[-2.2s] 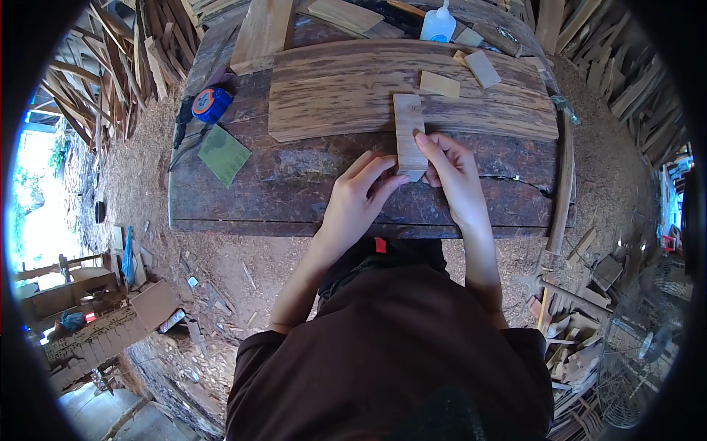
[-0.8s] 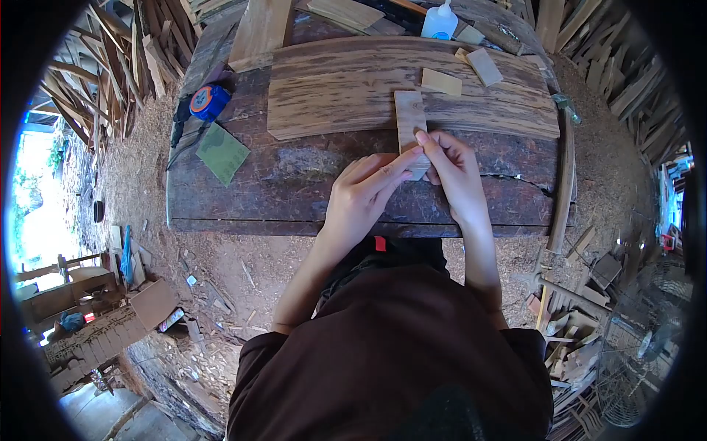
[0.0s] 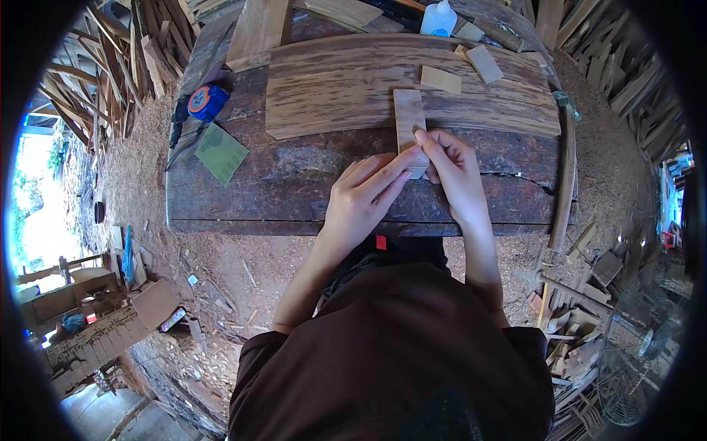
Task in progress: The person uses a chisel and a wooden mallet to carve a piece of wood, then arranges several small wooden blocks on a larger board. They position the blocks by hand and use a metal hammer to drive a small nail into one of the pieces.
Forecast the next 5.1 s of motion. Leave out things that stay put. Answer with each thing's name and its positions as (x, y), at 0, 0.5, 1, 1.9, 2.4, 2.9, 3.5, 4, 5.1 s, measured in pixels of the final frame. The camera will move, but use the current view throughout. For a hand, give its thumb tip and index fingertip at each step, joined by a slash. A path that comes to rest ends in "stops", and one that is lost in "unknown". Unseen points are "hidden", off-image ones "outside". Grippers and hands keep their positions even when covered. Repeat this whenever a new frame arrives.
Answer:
left hand: (405, 179)/(415, 149) (406, 178)/(415, 150) (405, 178)/(413, 150) (412, 170)/(410, 150) (410, 167)/(406, 149) (405, 164)/(406, 149) (409, 165)/(407, 150) (417, 168)/(414, 155) (423, 170)/(416, 157)
right hand: (422, 137)/(414, 154) (422, 135)/(415, 153) (438, 128)/(426, 146) (436, 146)/(442, 109) (418, 149)/(414, 119) (426, 151)/(422, 123) (425, 153)/(423, 130) (423, 154)/(423, 132) (431, 159)/(429, 146)

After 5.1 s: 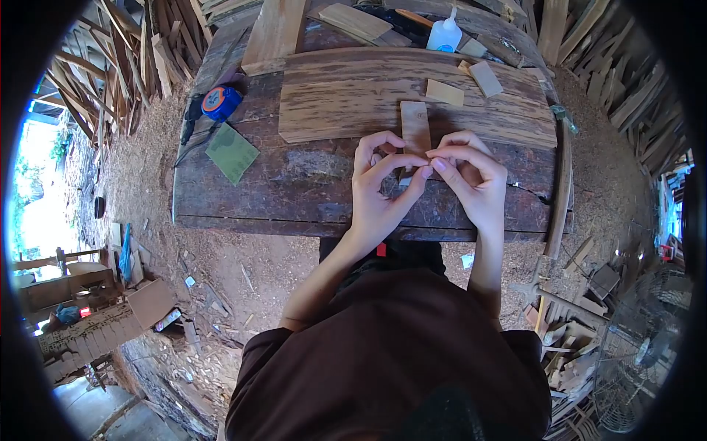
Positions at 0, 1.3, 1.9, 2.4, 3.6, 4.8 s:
left hand: (426, 176)/(420, 164) (414, 191)/(397, 161) (417, 179)/(415, 161) (416, 177)/(417, 165) (416, 176)/(420, 166) (426, 177)/(421, 168)

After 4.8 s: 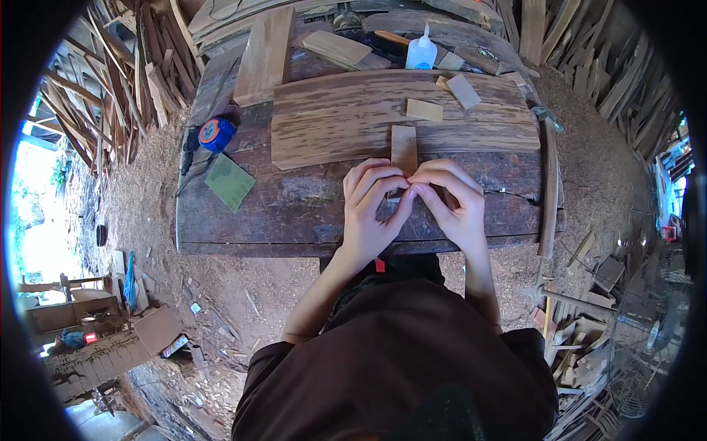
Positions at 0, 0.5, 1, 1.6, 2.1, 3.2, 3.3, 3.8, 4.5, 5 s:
claw hammer with wooden handle: (551, 180) (551, 180) (551, 180) (551, 180) (551, 180) (551, 180) (551, 180) (550, 179) (610, 196) (492, 216)
left hand: (410, 193)/(404, 185) (410, 194)/(404, 186) (405, 194)/(402, 184) (391, 203)/(392, 181) (390, 198)/(392, 181) (409, 191)/(405, 186) stops
right hand: (415, 190)/(417, 179) (412, 193)/(416, 181) (415, 189)/(418, 179) (416, 187)/(417, 178) (416, 185)/(417, 177) (462, 178)/(463, 155) (515, 168)/(517, 151) (541, 158)/(558, 159) (615, 162)/(602, 146) (490, 240)/(482, 220)

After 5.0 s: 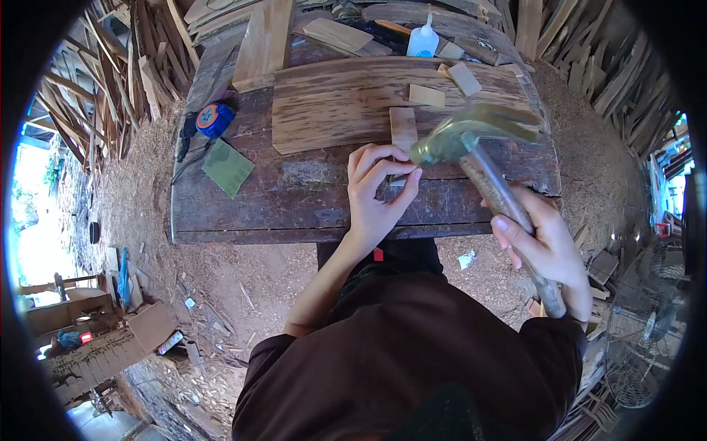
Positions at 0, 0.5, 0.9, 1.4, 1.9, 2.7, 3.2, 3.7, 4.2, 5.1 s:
claw hammer with wooden handle: (499, 195) (501, 197) (509, 194) (492, 197) (496, 200) (505, 199) (499, 201) (508, 195) stops
left hand: (413, 174)/(409, 170) (414, 175)/(409, 172) (413, 176)/(410, 172) (414, 176)/(410, 172) (412, 175)/(408, 170) (400, 175)/(406, 165) stops
right hand: (498, 218)/(488, 200) (493, 225)/(492, 213) (497, 219)/(496, 205) (487, 220)/(487, 207) (489, 224)/(487, 205) (496, 223)/(492, 204) (490, 222)/(487, 202) (494, 224)/(493, 203) (497, 219)/(495, 196) (497, 211)/(503, 189)

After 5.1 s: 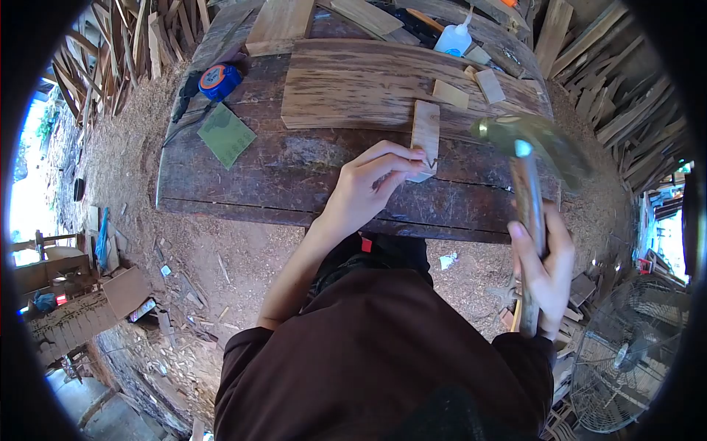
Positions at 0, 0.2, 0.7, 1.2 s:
claw hammer with wooden handle: (529, 212) (509, 200) (515, 174) (515, 165)
right hand: (511, 226)/(518, 205) (495, 200)/(511, 178) (504, 169)/(523, 140) (443, 185)/(433, 159)

